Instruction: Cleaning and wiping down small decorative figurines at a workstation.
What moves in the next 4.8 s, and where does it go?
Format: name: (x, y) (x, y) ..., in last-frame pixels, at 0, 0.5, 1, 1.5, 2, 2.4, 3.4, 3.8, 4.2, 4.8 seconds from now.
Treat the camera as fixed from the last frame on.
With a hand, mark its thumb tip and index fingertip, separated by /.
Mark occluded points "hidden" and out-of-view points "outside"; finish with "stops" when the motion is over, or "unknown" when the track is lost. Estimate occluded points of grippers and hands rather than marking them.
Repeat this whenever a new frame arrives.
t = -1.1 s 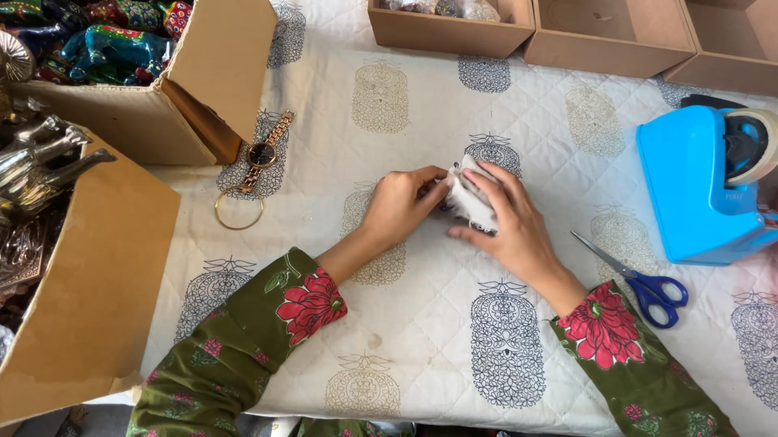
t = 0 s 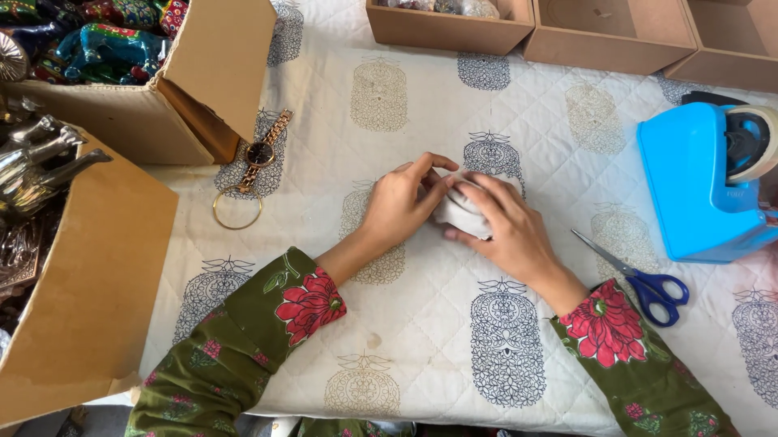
white wiping cloth: (466, 204) (517, 192) (517, 180) (490, 196) (498, 190) (514, 184) (510, 192) (534, 179) (515, 185) (579, 161)
dark blue painted elephant figurine: hidden (483, 197) (455, 181) (461, 190) (469, 198) (474, 194) (470, 186) (510, 194) (491, 217) (508, 206)
left hand: (451, 182)/(450, 166) (470, 213)/(459, 183) (456, 194)/(454, 179) (456, 198)/(455, 167) (468, 226)/(462, 173) (473, 224)/(468, 165) (469, 215)/(475, 153) (459, 212)/(494, 180) (479, 244)/(484, 199) (483, 219)/(476, 164)
right hand: (456, 229)/(466, 178) (501, 189)/(503, 176) (519, 182)/(516, 166) (481, 201)/(484, 179) (492, 187)/(493, 181) (520, 174)/(506, 177) (500, 191)/(500, 185) (539, 173)/(523, 171) (513, 193)/(513, 173) (587, 174)/(610, 148)

